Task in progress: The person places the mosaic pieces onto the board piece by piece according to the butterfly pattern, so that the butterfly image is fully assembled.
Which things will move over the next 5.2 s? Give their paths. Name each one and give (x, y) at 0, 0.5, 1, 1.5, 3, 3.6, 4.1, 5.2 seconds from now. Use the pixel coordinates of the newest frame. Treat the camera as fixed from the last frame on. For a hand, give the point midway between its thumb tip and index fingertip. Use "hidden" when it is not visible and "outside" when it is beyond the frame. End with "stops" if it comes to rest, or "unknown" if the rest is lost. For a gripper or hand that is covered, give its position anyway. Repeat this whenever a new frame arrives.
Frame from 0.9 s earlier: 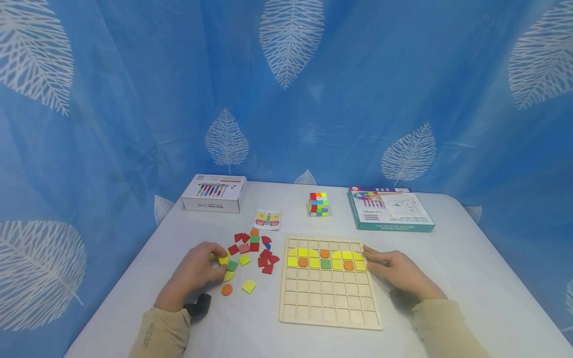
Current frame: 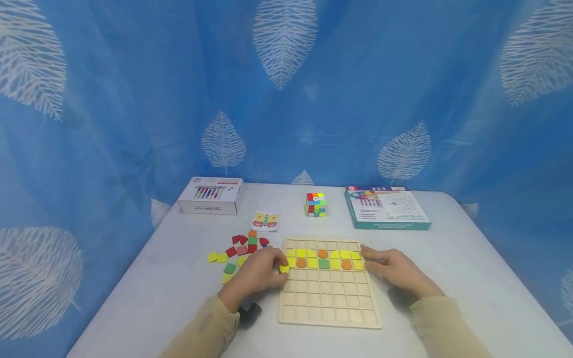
yellow square tile: (242, 261) (242, 261) (242, 261) hidden (277, 260) (300, 272) stops
left hand: (288, 276) (293, 278) (295, 278) (267, 265) (278, 265) (301, 278) (304, 281) (306, 299)

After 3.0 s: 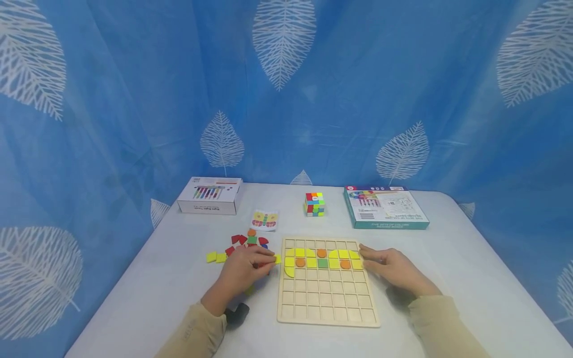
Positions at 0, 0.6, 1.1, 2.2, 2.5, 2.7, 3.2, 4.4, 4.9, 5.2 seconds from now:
yellow square tile: (277, 260) (300, 272) stops
yellow square tile: (220, 258) (220, 258) (220, 258) (220, 258) (220, 258) (220, 258) (220, 258) (226, 253) (266, 260) (290, 269)
left hand: (277, 265) (300, 277) (303, 280) (306, 299) (306, 315) (301, 306) (225, 260) (226, 261) (267, 266) (290, 275)

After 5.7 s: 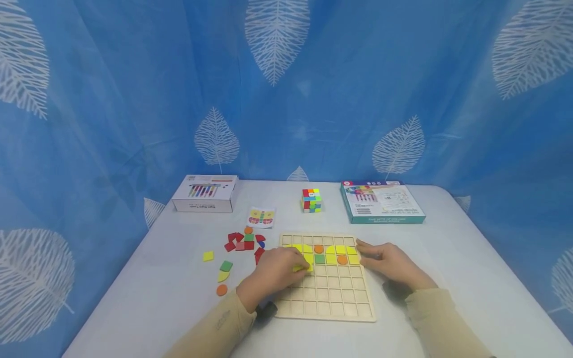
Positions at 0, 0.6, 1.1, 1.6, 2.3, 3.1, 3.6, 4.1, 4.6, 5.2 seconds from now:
left hand: (311, 275) (313, 278) (312, 281) (311, 286) (310, 280) (203, 246) (207, 258) (214, 256) stops

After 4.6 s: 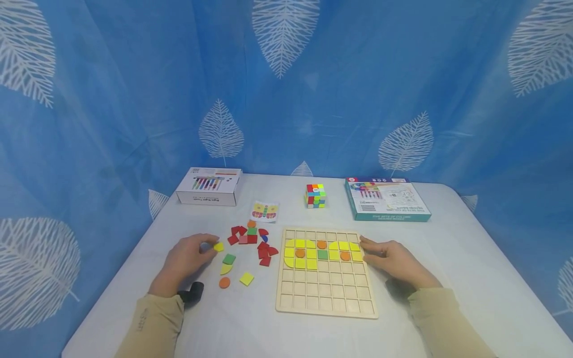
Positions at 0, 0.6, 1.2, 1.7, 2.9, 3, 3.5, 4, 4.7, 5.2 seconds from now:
green square tile: (228, 259) (228, 259) (228, 259) (228, 259) (229, 256) (229, 256) (238, 252) (265, 254) (304, 262) (318, 265)
left hand: (218, 250) (220, 250) (220, 250) (223, 249) (232, 259) (232, 259) (240, 253) (266, 255) (307, 264) (322, 267)

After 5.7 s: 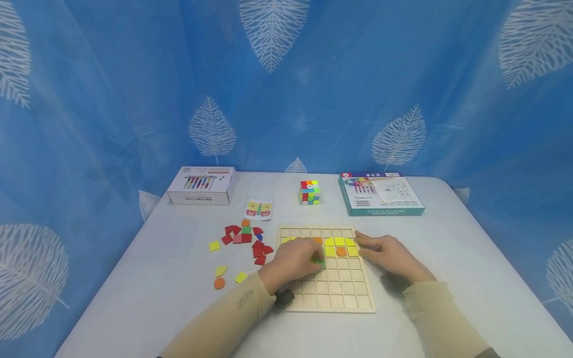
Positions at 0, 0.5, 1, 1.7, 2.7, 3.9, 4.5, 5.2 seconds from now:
yellow square tile: (214, 246) (214, 246) (214, 246) (210, 242) (214, 244) (217, 242) (256, 251) (286, 262)
left hand: (324, 267) (320, 267) (288, 244) (224, 243) (214, 248) (218, 248) (257, 255) (301, 269)

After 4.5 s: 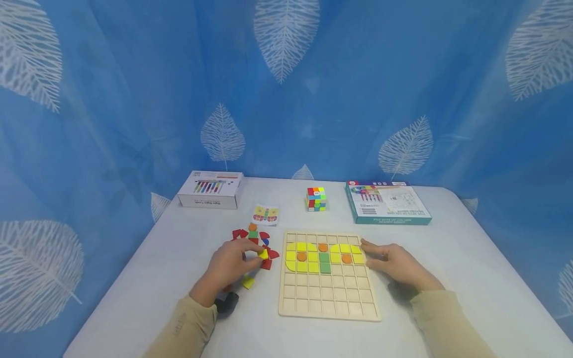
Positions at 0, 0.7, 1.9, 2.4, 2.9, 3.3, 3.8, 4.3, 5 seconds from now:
yellow square tile: (263, 255) (292, 266) (339, 272) (339, 270) (333, 269) stops
yellow square tile: (248, 282) (248, 282) (248, 282) (248, 282) (248, 282) (248, 282) (249, 281) (250, 279) (257, 272)
left hand: (264, 259) (307, 273) (339, 278) (336, 277) (272, 258) (249, 274) (251, 282) (253, 282) (258, 277)

